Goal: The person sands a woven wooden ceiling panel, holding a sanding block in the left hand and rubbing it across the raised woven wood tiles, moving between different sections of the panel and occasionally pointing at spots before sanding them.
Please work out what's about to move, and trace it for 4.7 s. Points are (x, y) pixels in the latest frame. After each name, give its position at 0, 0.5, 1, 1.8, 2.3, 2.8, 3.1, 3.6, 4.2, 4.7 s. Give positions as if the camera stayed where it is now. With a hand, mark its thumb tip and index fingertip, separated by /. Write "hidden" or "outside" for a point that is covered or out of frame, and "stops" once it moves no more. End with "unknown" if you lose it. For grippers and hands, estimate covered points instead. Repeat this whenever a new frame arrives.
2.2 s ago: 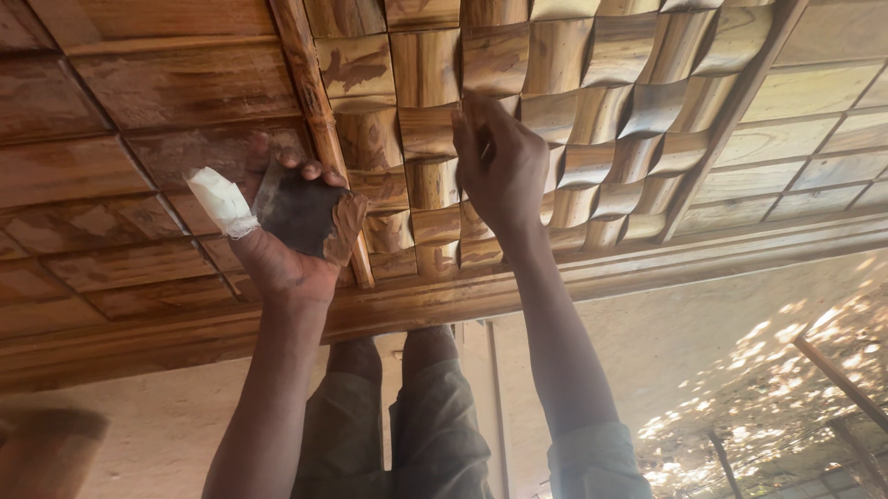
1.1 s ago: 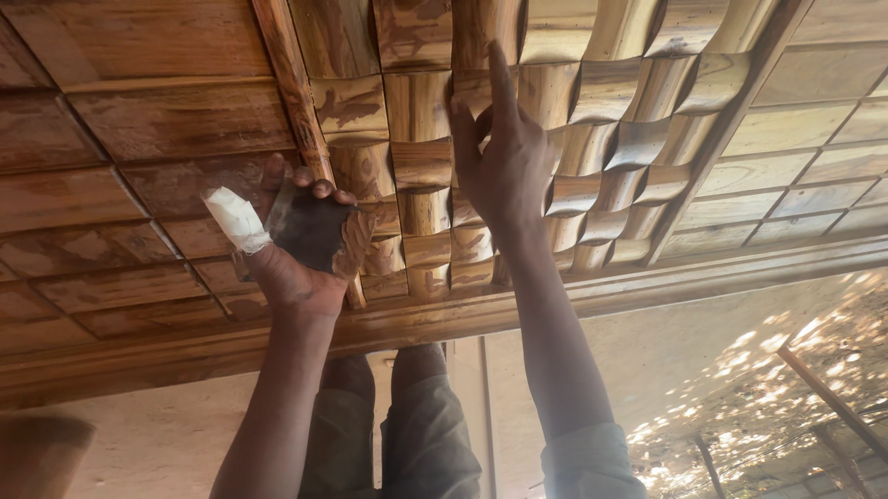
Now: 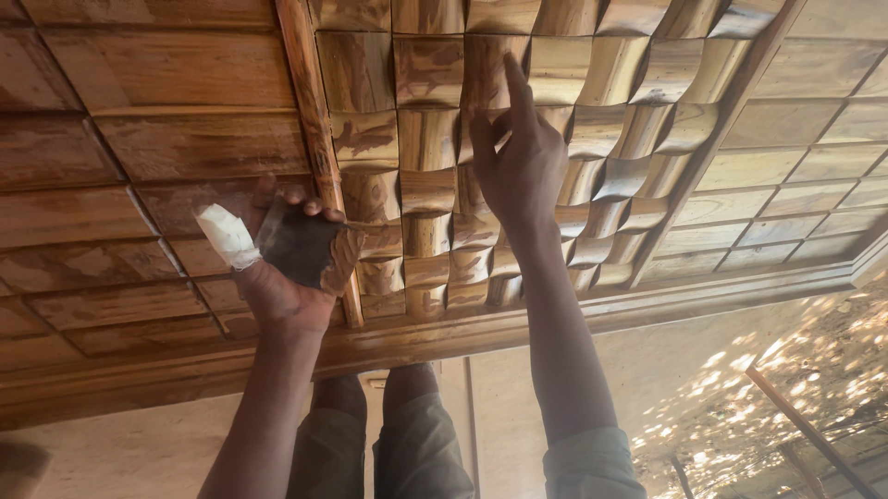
dark metal plate with a lump of brown putty: (304, 245) (305, 247) (310, 252) (308, 258) (298, 263) (303, 282) (352, 299) (389, 306) (431, 299) (462, 290)
left hand: (213, 215)/(267, 180) (216, 214)/(269, 179) (218, 220)/(273, 186) (223, 225)/(271, 190) (209, 226)/(263, 201) (208, 246)/(265, 211) (277, 270)/(326, 239) (322, 290)/(350, 259) (360, 281)/(391, 249) (406, 275)/(425, 238)
right hand: (475, 112)/(503, 63) (492, 47)/outside (448, 53)/outside (453, 44)/outside (452, 50)/(473, 20) (369, 330)/(382, 272) (390, 349)/(407, 293) (505, 147)/(559, 98) (519, 109)/(556, 54) (496, 111)/(517, 60)

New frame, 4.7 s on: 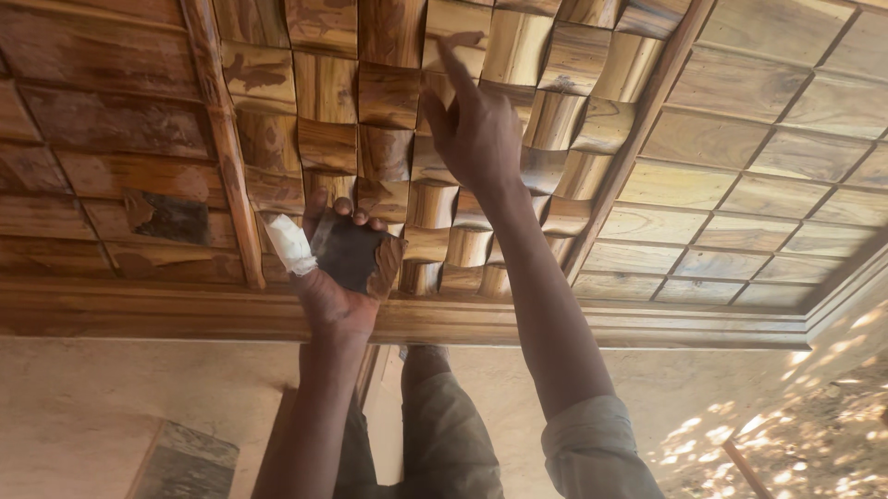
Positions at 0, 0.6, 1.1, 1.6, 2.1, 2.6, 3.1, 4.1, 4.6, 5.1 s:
dark metal plate with a lump of brown putty: (352, 255) (341, 258) (311, 249) (286, 252) (286, 242) (219, 304) (162, 338) (169, 326) (227, 307) (244, 297)
thin metal scraper with putty-smeared edge: (166, 218) (166, 218) (166, 218) (166, 218) (166, 218) (166, 218) (193, 209) (388, 208) (511, 181) (488, 179)
left hand: (288, 224)/(322, 195) (266, 231)/(307, 197) (235, 221)/(278, 193) (203, 215)/(251, 190) (205, 206)/(248, 181) (137, 277)/(169, 264) (64, 355)/(98, 305) (48, 337)/(111, 299) (112, 292)/(186, 258) (134, 272)/(210, 240)
right hand: (424, 90)/(442, 38) (423, 88)/(453, 23) (438, 87)/(494, 25) (438, 71)/(477, 24) (341, 285)/(347, 232) (282, 363)/(264, 307) (241, 225)/(225, 172) (396, 225)/(397, 211) (507, 190)/(537, 177) (486, 171)/(481, 160)

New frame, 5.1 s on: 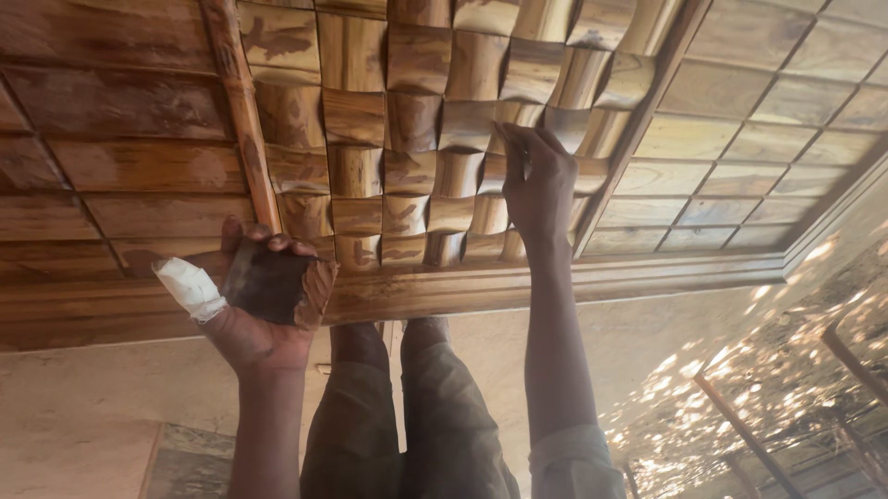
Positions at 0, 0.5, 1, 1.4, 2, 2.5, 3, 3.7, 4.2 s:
dark metal plate with a lump of brown putty: (277, 284) (282, 281) (280, 281) (276, 283) (281, 284) (281, 289) (286, 294) (500, 260) (542, 272)
thin metal scraper with putty-smeared edge: (516, 143) (473, 123) (485, 90) (486, 96) (498, 102) (497, 113) (498, 126) (657, 175) (657, 175)
left hand: (160, 268)/(235, 227) (169, 266)/(240, 225) (171, 266)/(237, 218) (172, 268)/(235, 226) (184, 260)/(242, 223) (181, 266)/(241, 224) (191, 265)/(244, 233) (445, 236)/(490, 214) (496, 250)/(516, 226)
right hand: (507, 134)/(501, 124) (472, 131)/(456, 109) (492, 88)/(478, 64) (496, 104)/(479, 82) (498, 114)/(492, 80) (497, 114)/(477, 92) (501, 129)/(480, 110) (634, 223)/(678, 208) (576, 313)/(581, 278)

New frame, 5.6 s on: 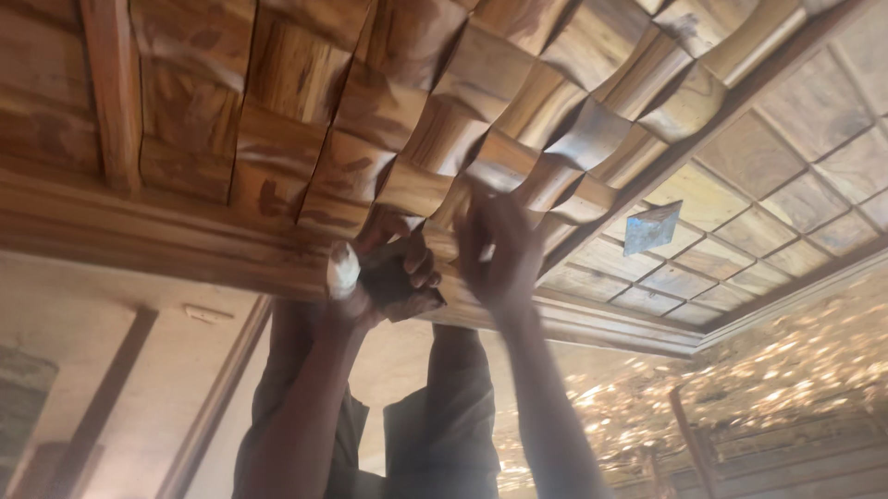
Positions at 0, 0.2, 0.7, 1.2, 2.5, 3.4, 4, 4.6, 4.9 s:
dark metal plate with a lump of brown putty: (397, 281) (403, 281) (402, 283) (401, 284) (394, 274) (382, 281) (388, 279) (417, 314) (423, 318)
left hand: (334, 251)/(406, 240) (336, 245)/(412, 224) (324, 256)/(396, 219) (319, 255)/(395, 221) (315, 251)/(390, 216) (290, 268)/(365, 224) (291, 275)/(365, 230) (334, 315)/(398, 267) (361, 312)/(433, 286)
right hand: (464, 213)/(465, 181) (420, 321)/(427, 286) (460, 241)/(485, 190) (464, 139)/(503, 83) (432, 298)/(432, 255) (452, 176)/(477, 125) (484, 175)/(480, 134) (460, 178)/(446, 138) (484, 174)/(478, 131)

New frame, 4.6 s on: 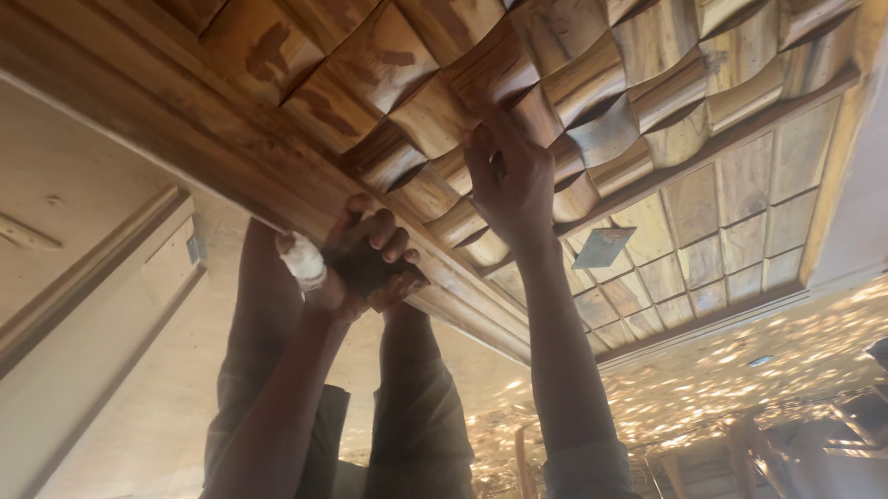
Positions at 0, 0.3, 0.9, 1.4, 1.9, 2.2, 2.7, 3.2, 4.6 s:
dark metal plate with a lump of brown putty: (372, 270) (379, 276) (358, 275) (352, 280) stops
left hand: (272, 245)/(363, 214) (309, 250)/(396, 246) (282, 250)/(372, 234) (274, 255)/(359, 237) (276, 263)/(360, 248) (282, 260)/(365, 246) (284, 266)/(369, 246) (281, 274)/(364, 257) (270, 268)/(353, 249)
right hand: (472, 134)/(477, 85) (491, 142)/(504, 94) (491, 141)/(477, 113) (462, 179)/(471, 131) (449, 182)/(454, 148) (427, 164)/(448, 113) (436, 167)/(432, 127) (429, 197)/(414, 158) (449, 206)/(405, 181)

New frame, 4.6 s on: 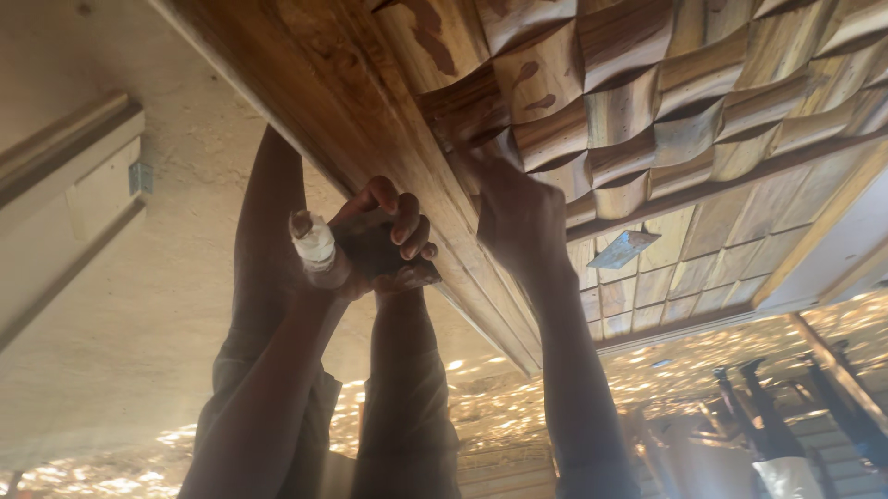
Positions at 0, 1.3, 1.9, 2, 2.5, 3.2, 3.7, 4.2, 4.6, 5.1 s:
dark metal plate with a lump of brown putty: (384, 249) (373, 227) (370, 233) (370, 231) (374, 233) (377, 237) (404, 254) (415, 252) (404, 262) (415, 299)
left hand: (286, 217)/(387, 211) (273, 198)/(362, 171) (259, 206)/(351, 174) (258, 209)/(350, 177) (263, 210)/(359, 172) (262, 214)/(362, 182) (324, 220)/(385, 189) (348, 212)/(403, 189) (332, 218)/(395, 203) (337, 281)/(407, 252)
right hand: (493, 180)/(457, 142) (391, 292)/(425, 232) (457, 215)/(475, 174) (464, 201)/(478, 157) (481, 205)/(479, 154) (491, 213)/(481, 166) (407, 320)/(425, 276) (439, 232)/(495, 196) (456, 213)/(497, 185) (446, 246)/(466, 200)

